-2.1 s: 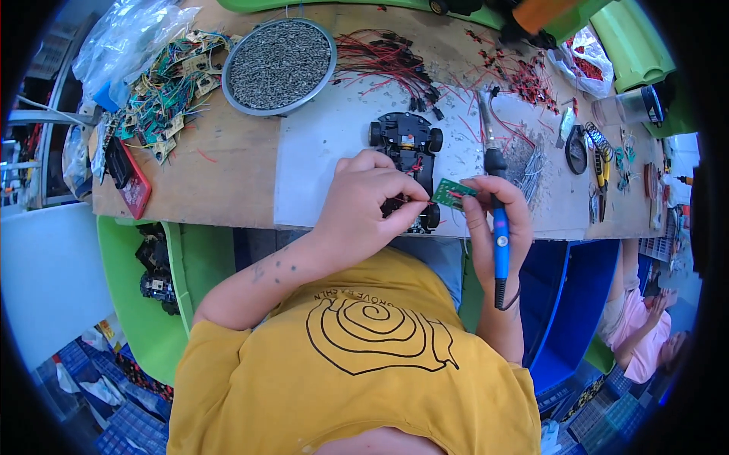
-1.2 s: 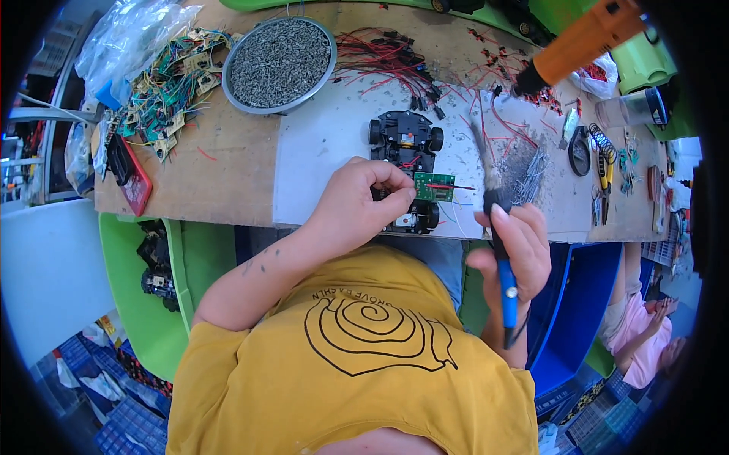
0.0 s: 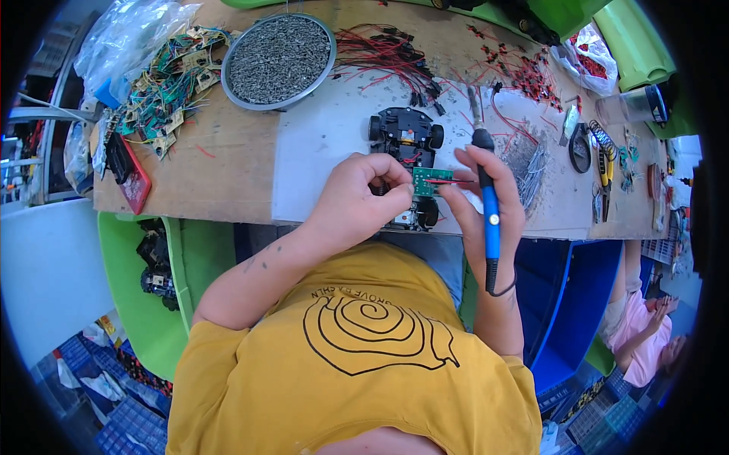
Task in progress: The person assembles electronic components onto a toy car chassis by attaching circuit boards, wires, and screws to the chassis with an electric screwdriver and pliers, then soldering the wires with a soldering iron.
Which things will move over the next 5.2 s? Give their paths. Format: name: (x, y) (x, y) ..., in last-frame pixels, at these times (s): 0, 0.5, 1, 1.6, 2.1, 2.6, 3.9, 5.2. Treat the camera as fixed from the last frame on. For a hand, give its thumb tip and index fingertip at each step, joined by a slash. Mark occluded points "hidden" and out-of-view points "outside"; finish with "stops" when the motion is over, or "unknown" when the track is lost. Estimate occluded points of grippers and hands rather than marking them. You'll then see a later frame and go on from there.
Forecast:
blue soldering iron: (487, 188) (485, 186) (486, 186) (485, 188) (497, 222) (477, 251) (471, 188) (460, 184)
small green and tan circuit board with wires: (433, 182) (435, 183) (435, 182) (435, 181) (431, 177) (431, 175) (412, 186) (405, 220)
left hand: (407, 193)/(404, 191) (378, 189)/(389, 178) (379, 181)/(378, 162) (404, 187)/(407, 181) (406, 179)/(402, 179) (404, 178)/(401, 178) (426, 200)/(434, 183) (404, 192)/(401, 187)
right hand: (444, 189)/(468, 151) (448, 186)/(464, 155) (448, 186)/(466, 156) (447, 186)/(463, 160) (464, 233)/(493, 200) (461, 257)/(479, 236) (430, 206)/(450, 155) (429, 175)/(436, 148)

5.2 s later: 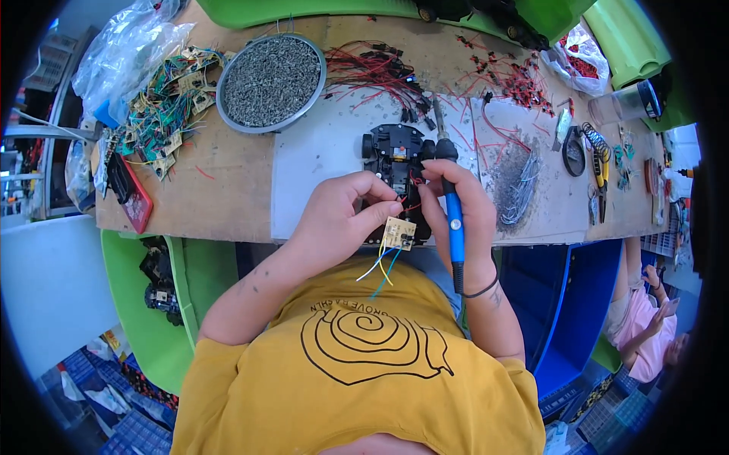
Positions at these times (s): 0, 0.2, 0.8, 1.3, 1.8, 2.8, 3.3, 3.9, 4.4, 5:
blue soldering iron: (451, 196) (451, 189) (470, 252) (462, 257) (514, 257) (520, 264) (466, 255) (471, 255) (429, 238) (447, 221)
small green and tan circuit board with wires: (399, 233) (401, 225) (399, 223) (400, 223) (401, 223) (395, 222) (395, 225) (395, 224) (395, 224) (388, 209)
left hand: (397, 207)/(394, 201) (392, 206)/(387, 200) (391, 201)/(388, 196) (392, 198)/(389, 196) (394, 200)/(389, 196) (381, 197)/(375, 187) (382, 202)/(377, 198) (381, 201)/(378, 199) (381, 200)/(380, 196) (387, 174)/(387, 165)
right hand: (421, 188)/(425, 162) (427, 186)/(430, 158) (451, 250)/(463, 228) (445, 253)/(456, 232) (497, 251)/(512, 235) (506, 258)/(519, 243) (446, 253)/(456, 234) (451, 256)/(461, 236) (403, 248)/(409, 228) (414, 228)/(428, 199)

